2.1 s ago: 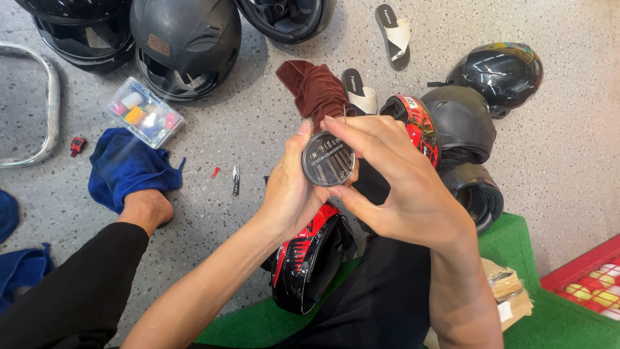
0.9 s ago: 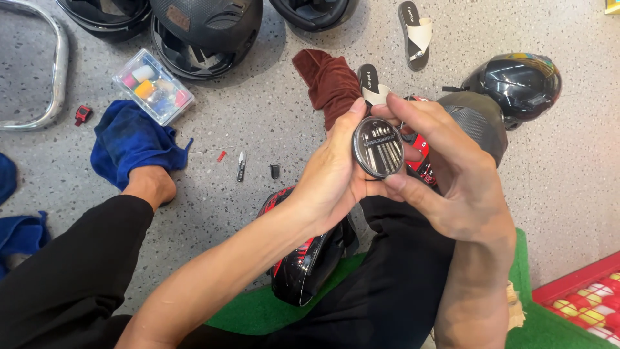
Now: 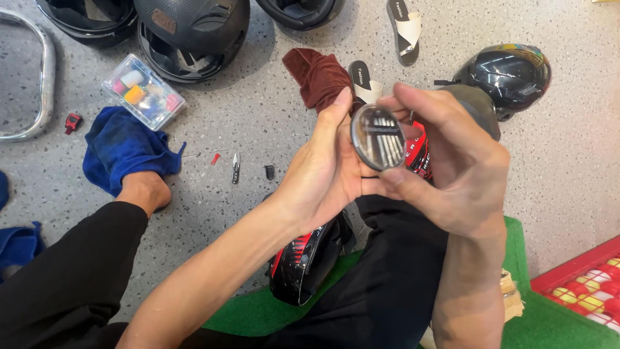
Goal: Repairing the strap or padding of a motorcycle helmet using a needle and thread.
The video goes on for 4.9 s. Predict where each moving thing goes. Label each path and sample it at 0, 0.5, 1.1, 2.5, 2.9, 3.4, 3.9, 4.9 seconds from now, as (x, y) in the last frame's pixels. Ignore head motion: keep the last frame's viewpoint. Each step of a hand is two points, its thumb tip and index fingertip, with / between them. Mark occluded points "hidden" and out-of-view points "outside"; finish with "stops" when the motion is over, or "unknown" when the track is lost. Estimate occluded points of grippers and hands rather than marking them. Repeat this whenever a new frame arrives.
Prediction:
round needle case: (379, 138) (392, 137) (384, 137) (391, 119) (380, 123) (372, 125) (372, 134) (378, 142)
sewing needle: hidden hidden hidden hidden hidden hidden (428, 99) (440, 109)
left hand: (338, 92)/(407, 109) (349, 95)/(413, 110) (341, 92)/(413, 120) (341, 89)/(411, 137) (336, 88)/(413, 113) (336, 88)/(404, 88) (337, 107)/(396, 101) (338, 103)/(409, 102)
right hand: (382, 175)/(403, 91) (410, 173)/(419, 84) (415, 167)/(420, 86) (412, 126)/(429, 115) (400, 142)/(415, 128) (366, 152)/(416, 103) (346, 159)/(406, 96) (349, 166)/(417, 107)

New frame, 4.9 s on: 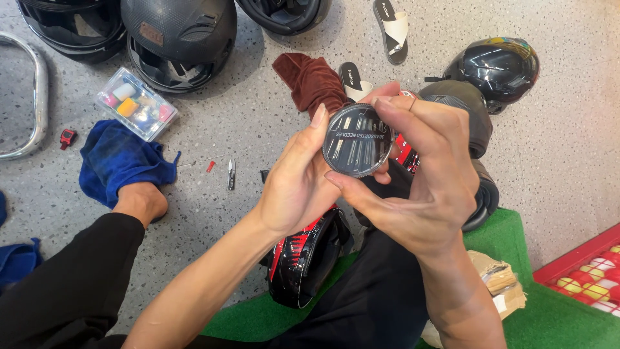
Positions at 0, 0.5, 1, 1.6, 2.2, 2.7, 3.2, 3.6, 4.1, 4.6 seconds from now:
round needle case: (357, 140) (349, 137) (348, 142) (353, 146) (356, 151) (358, 153) (359, 148) (351, 140) (345, 132) (344, 132)
sewing needle: (413, 104) (408, 101) (405, 105) (425, 115) (436, 120) (439, 122) (436, 118) (471, 121) (431, 132) (399, 141)
left hand: (316, 104)/(387, 99) (305, 101)/(373, 129) (307, 104)/(375, 118) (312, 113)/(384, 112) (308, 128)/(385, 106) (306, 136)/(385, 103) (332, 135)/(382, 103) (323, 131)/(375, 90) (313, 123)/(371, 83) (311, 122)/(368, 81)
right hand: (332, 165)/(389, 103) (331, 168)/(382, 99) (327, 174)/(382, 105) (328, 175)/(395, 111) (326, 182)/(402, 116) (324, 186)/(403, 119) (326, 182)/(403, 115) (441, 144)/(441, 125) (438, 138)/(469, 143) (414, 146)/(432, 144)

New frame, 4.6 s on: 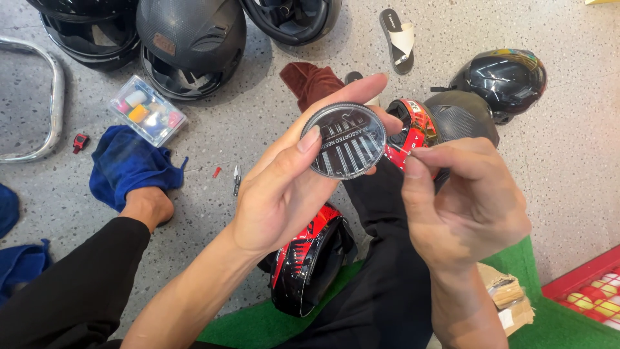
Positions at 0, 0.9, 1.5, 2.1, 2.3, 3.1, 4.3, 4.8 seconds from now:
round needle case: (343, 141) (347, 142) (345, 136) (362, 161) (381, 177) (380, 199) (356, 177) (350, 173)
sewing needle: (399, 149) (394, 148) (414, 138) hidden hidden hidden hidden hidden
left hand: (310, 131)/(367, 91) (312, 137)/(365, 93) (309, 135)/(359, 83) (320, 157)/(377, 98) (343, 189)/(381, 113) (343, 224)/(385, 124) (302, 187)/(366, 122) (299, 180)/(365, 120)
right hand: (414, 155)/(431, 153) (402, 156)/(422, 148) (419, 146)/(437, 141) (408, 177)/(420, 165) (431, 181)/(447, 167) (483, 188)/(488, 176) (400, 190)/(414, 178) (394, 195)/(407, 187)

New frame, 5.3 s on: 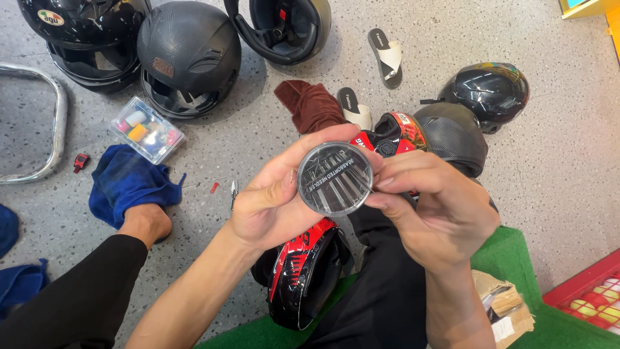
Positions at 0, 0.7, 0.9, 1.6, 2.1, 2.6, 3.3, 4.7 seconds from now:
round needle case: (335, 178) (346, 206) (350, 185) (351, 160) (350, 154) (347, 150) stops
left hand: (286, 181)/(351, 130) (294, 198)/(366, 153) (301, 193)/(356, 142) (316, 182)/(336, 120) (310, 169)/(335, 120) (304, 159)/(329, 116) (303, 169)/(323, 114) (304, 151)/(320, 159)
right hand: (369, 193)/(389, 182) (389, 214)/(378, 194) (398, 191)/(364, 178) (391, 176)/(412, 129) (365, 185)/(388, 129) (359, 186)/(387, 131) (348, 189)/(384, 136) (357, 190)/(379, 133)

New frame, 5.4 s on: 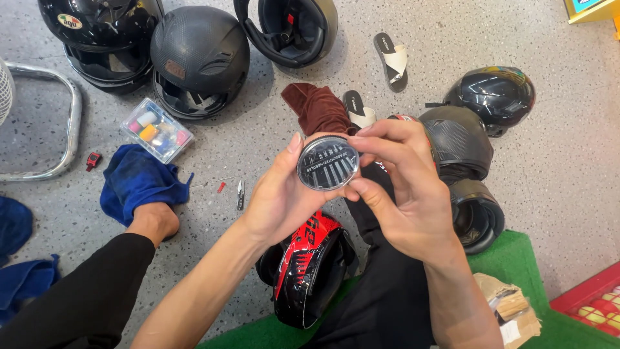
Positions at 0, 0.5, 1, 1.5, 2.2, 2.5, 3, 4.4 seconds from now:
round needle case: (328, 163) (333, 165) (326, 170) (327, 169) (325, 169) (323, 167) (357, 147) (303, 181)
clear plastic box of thread spools: (157, 131) (157, 131) (157, 131) (157, 131) (157, 131) (157, 131) (157, 131) (208, 168)
left hand: (291, 135)/(347, 141) (296, 136)/(355, 157) (295, 134)/(352, 160) (294, 132)/(349, 162) (300, 132)/(349, 164) (300, 130)/(347, 164) (295, 131)/(324, 150) (206, 188)/(185, 177)
right hand: (347, 189)/(357, 144) (325, 202)/(357, 138) (329, 202)/(347, 146) (327, 204)/(354, 145) (326, 203)/(340, 141) (328, 202)/(336, 141) (386, 155)/(393, 135) (309, 175)/(301, 163)

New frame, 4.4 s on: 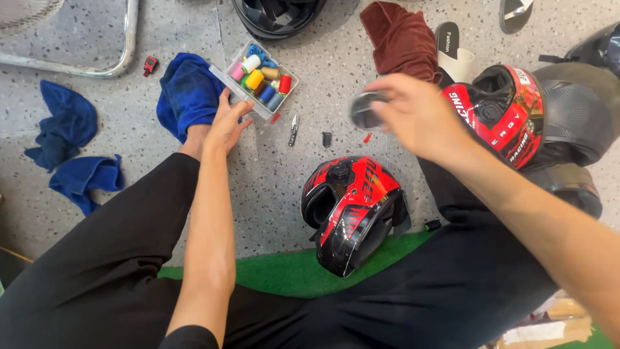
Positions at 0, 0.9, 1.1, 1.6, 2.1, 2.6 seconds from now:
round needle case: (369, 110) (269, 88) stops
small black thread snips: (293, 131) (293, 131) (293, 131) (293, 108) (299, 55) (276, 49)
red and black striped helmet: (353, 213) (348, 221) (340, 218) (317, 213) stops
left hand: (251, 104)/(231, 88) (271, 108)/(253, 81) (274, 110)/(263, 83) (295, 96)/(277, 74) (263, 85)/(227, 68) (261, 84)/(218, 79)
right hand: (374, 105)/(368, 88) (371, 132)/(371, 129) (362, 132)/(362, 129) (280, 141)/(291, 139) (297, 89)/(303, 91) (275, 85)/(276, 86)

